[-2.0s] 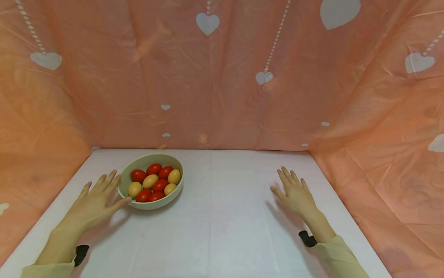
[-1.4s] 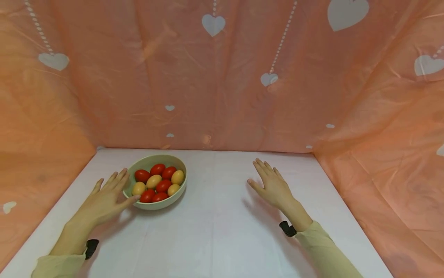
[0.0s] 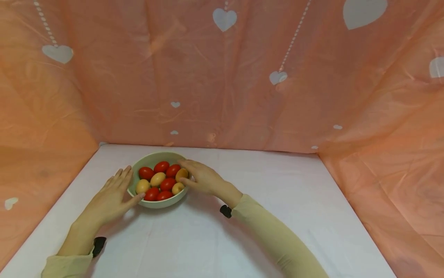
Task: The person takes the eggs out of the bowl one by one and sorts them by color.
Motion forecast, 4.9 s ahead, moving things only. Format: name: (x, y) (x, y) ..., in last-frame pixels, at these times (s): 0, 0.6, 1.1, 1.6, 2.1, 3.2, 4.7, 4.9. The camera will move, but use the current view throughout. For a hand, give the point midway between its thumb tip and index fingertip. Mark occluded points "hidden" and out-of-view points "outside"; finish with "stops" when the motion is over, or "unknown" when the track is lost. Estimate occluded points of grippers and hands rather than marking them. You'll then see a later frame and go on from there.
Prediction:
red egg: (168, 185) (168, 185) (166, 185) (166, 184) (163, 184) (176, 171) (224, 168) (224, 170)
right hand: (175, 171) (163, 180) (162, 185) (160, 186) (158, 185) (171, 165) (218, 168) (217, 170)

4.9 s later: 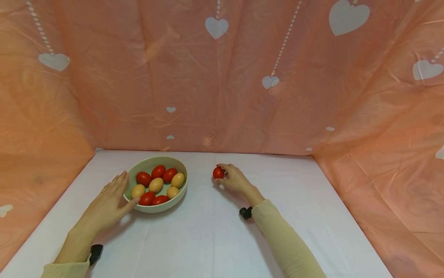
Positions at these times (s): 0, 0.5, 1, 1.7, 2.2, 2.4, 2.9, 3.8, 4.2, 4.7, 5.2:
red egg: (219, 173) (217, 176) (218, 176) (213, 176) (198, 175) stops
right hand: (213, 173) (212, 176) (212, 176) (211, 176) (206, 172) (200, 170) (179, 171) (147, 195) (141, 199) stops

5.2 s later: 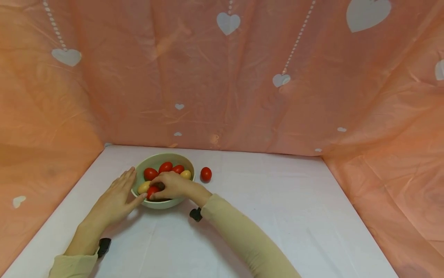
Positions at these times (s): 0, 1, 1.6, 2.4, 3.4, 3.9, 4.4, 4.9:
red egg: (153, 192) (176, 174) (199, 164) (217, 167) (218, 175) stops
right hand: (147, 193) (172, 174) (195, 164) (214, 167) (214, 174) (214, 174) (213, 169) (197, 166)

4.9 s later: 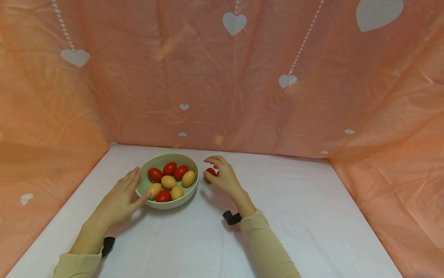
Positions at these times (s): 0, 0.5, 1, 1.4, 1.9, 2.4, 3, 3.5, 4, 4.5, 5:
red egg: (163, 197) (163, 197) (163, 197) (163, 197) (160, 196) (160, 196) (160, 193) (164, 186) (177, 177) (198, 169) (218, 165)
right hand: (201, 167) (183, 176) (167, 187) (161, 192) (156, 196) (156, 196) (156, 193) (160, 186) (173, 177) (194, 170) (215, 166)

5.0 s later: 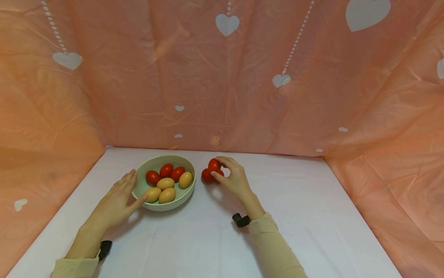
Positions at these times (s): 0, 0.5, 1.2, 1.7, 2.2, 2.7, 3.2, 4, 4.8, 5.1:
red egg: (214, 165) (229, 165) (230, 177) stops
right hand: (211, 166) (225, 165) (226, 176) (225, 177) (225, 176) (218, 170) (199, 168) (168, 169) (162, 168) (159, 171)

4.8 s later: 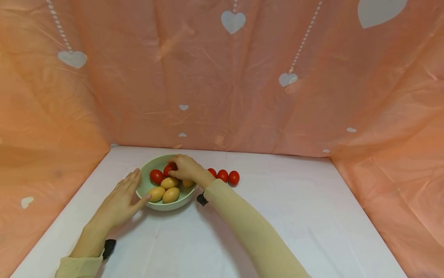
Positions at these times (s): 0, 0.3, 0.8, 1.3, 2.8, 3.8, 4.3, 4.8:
red egg: (169, 169) (167, 172) (163, 174) (163, 173) (199, 173) (237, 173) (247, 174) (248, 179)
right hand: (166, 167) (163, 170) (158, 173) (158, 173) (196, 173) (235, 173) (244, 174) (245, 178)

